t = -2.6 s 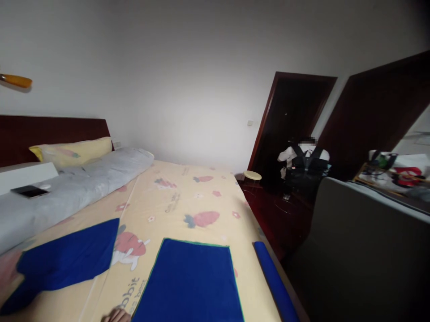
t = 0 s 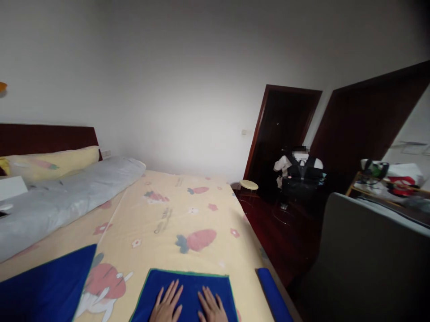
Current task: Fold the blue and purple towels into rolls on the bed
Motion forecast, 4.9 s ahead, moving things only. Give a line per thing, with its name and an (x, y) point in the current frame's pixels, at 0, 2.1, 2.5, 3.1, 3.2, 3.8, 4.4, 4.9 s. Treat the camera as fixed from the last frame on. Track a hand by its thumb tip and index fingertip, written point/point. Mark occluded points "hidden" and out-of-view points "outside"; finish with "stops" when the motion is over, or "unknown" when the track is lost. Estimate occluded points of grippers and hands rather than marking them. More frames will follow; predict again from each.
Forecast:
blue towel with green trim: (188, 300) hidden hidden outside outside outside outside outside

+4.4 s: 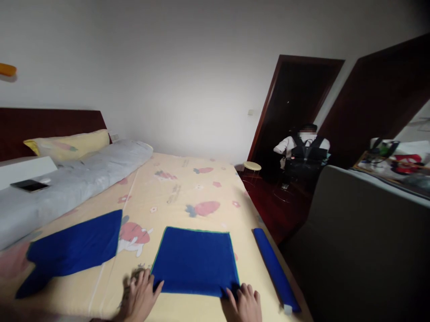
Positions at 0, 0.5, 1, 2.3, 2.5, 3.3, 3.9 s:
left hand: (154, 285)/(153, 278) (183, 298)/(190, 280) (160, 290)/(174, 271) (141, 295)/(148, 291) (143, 289)/(148, 288) (161, 274)/(158, 272) (186, 280)/(181, 268)
right hand: (232, 294)/(234, 296) (197, 303)/(196, 287) (207, 296)/(205, 279) unknown

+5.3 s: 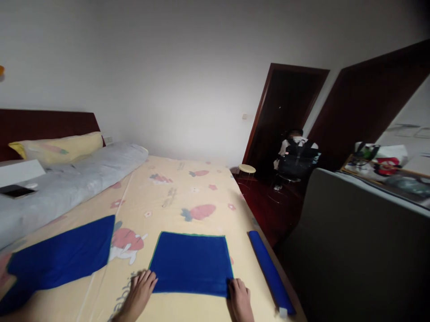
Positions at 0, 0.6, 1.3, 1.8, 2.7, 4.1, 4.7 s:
left hand: (154, 280)/(157, 277) (141, 289)/(151, 286) (157, 281)/(164, 270) (148, 278)/(153, 271) (176, 289)/(183, 271) (163, 268)/(166, 255) (169, 262)/(169, 249)
right hand: (231, 286)/(228, 285) (235, 294)/(226, 290) (218, 285)/(214, 277) (229, 280)/(227, 280) (197, 292)/(197, 274) (213, 272)/(216, 260) (215, 262)/(219, 252)

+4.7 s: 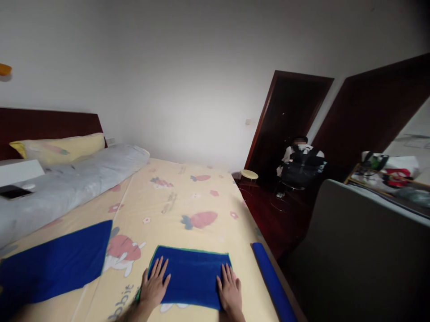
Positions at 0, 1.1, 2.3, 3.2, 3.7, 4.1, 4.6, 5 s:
blue towel with green trim: (190, 277) (188, 291) (189, 287) (190, 287) (191, 285) (189, 287) stops
left hand: (167, 274)/(167, 259) (135, 314)/(144, 310) (181, 293)/(185, 279) (147, 286)/(151, 269) (153, 310)/(166, 291) (138, 309)/(150, 299) (165, 307)/(179, 289) (162, 307)/(169, 287)
right hand: (216, 276)/(220, 265) (236, 317)/(231, 317) (194, 295)/(192, 282) (229, 297)/(227, 280) (221, 314)/(212, 297) (235, 310)/(227, 304) (205, 306)/(201, 290) (215, 309)/(216, 291)

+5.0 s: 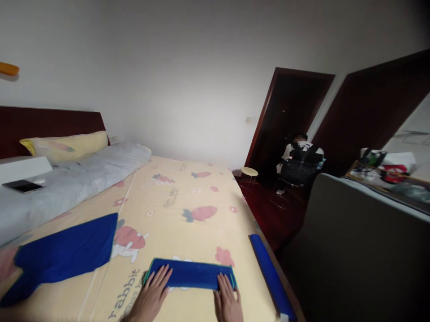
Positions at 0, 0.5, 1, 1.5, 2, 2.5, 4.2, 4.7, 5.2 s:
blue towel with green trim: (191, 275) (190, 274) (191, 275) (189, 278) (189, 272) (192, 269) (190, 268) (201, 284) (258, 270)
left hand: (166, 289)/(173, 272) (175, 289)/(182, 272) (149, 286)/(162, 275) (144, 285)/(156, 276) (175, 281)/(187, 262) (162, 279)/(168, 262) (145, 282)/(158, 270) unknown
right hand: (215, 292)/(215, 277) (200, 291)/(200, 273) (229, 291)/(223, 278) (235, 291)/(225, 282) (196, 282)/(193, 262) (223, 281)/(222, 264) (227, 261)/(225, 259) (215, 261)/(214, 255) (276, 238)/(269, 232)

